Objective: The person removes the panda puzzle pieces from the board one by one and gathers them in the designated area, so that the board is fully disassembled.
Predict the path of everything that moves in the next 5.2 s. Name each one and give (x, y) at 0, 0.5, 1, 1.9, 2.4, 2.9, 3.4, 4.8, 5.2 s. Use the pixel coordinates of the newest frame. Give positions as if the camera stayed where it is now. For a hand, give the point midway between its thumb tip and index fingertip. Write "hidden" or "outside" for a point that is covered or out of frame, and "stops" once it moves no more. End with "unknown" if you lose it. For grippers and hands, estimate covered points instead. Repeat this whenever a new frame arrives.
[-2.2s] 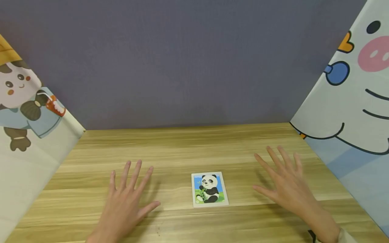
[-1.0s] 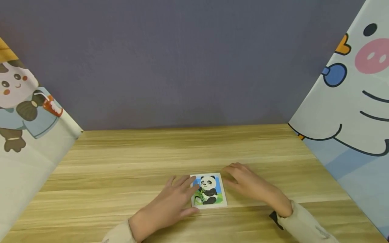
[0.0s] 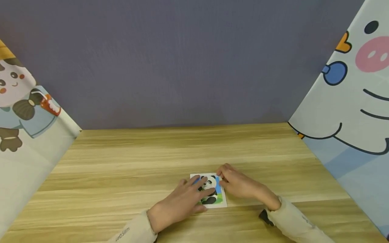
puzzle piece with panda ear and sky: (215, 180) (215, 181) (216, 180) (230, 173) (255, 164) (264, 169) (268, 170) hidden hidden
right hand: (220, 180) (218, 182) (218, 183) (233, 173) (259, 164) (268, 168) (271, 172) (254, 164) (235, 165)

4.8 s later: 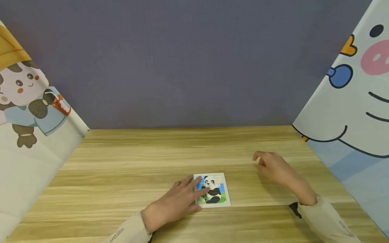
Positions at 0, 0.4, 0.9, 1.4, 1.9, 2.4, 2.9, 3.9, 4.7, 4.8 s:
puzzle piece with panda eyes: (209, 180) (209, 180) (209, 180) (209, 180) (209, 180) (209, 180) (210, 179) (224, 173) (246, 165) (248, 165)
right hand: (258, 165) (239, 166) (217, 174) (213, 179) (213, 181) (214, 180) (214, 179) (229, 174) (252, 164) (254, 164)

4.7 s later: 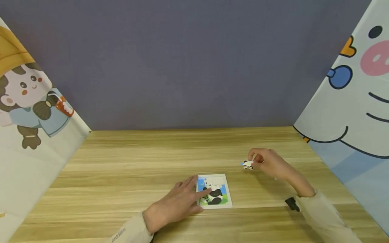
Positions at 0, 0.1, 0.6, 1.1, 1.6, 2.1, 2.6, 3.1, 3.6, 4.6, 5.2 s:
puzzle piece with panda eyes: (247, 165) (249, 165) (252, 172) stops
blue sky corner puzzle piece: (201, 183) (201, 183) (201, 183) (201, 183) (201, 183) (201, 183) (201, 183) (201, 183) (201, 182) (201, 181) (215, 171)
right hand: (253, 165) (255, 165) (258, 173) (258, 173) (256, 172) (247, 168) (233, 167) (214, 172) (204, 180) (204, 180) (218, 171)

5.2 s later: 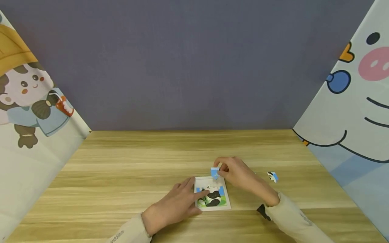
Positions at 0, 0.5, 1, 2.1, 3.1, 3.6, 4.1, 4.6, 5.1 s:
blue sky corner puzzle piece: (215, 173) (230, 172) (235, 176) (233, 177) hidden hidden hidden hidden hidden
left hand: (208, 204) (207, 205) (207, 204) (208, 204) (208, 204) (208, 204) (208, 204) (219, 213) (218, 213)
right hand: (218, 172) (233, 171) (239, 175) (236, 176) (219, 192) (220, 192) (220, 191) (220, 192) (226, 192)

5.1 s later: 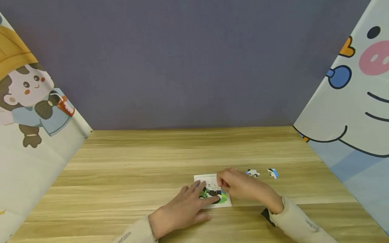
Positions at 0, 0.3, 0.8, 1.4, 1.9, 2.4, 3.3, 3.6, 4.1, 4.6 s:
puzzle piece with panda shoulder and sky: (220, 188) (223, 187) (228, 185) (265, 184) (279, 187) stops
left hand: (218, 210) (218, 210) (218, 210) (213, 209) (205, 209) (206, 209) (207, 210) (208, 211) stops
right hand: (226, 189) (226, 188) (232, 184) (266, 181) (279, 184) (280, 188) (274, 184) (256, 177) (221, 176) (212, 188)

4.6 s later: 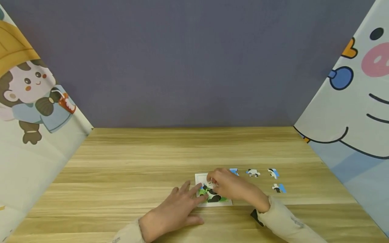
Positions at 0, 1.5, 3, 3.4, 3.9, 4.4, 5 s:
puzzle piece with panda chest and bamboo: (211, 188) (214, 190) (253, 177) (257, 184) stops
right hand: (212, 187) (217, 186) (256, 176) (259, 182) (258, 185) (256, 183) (238, 178)

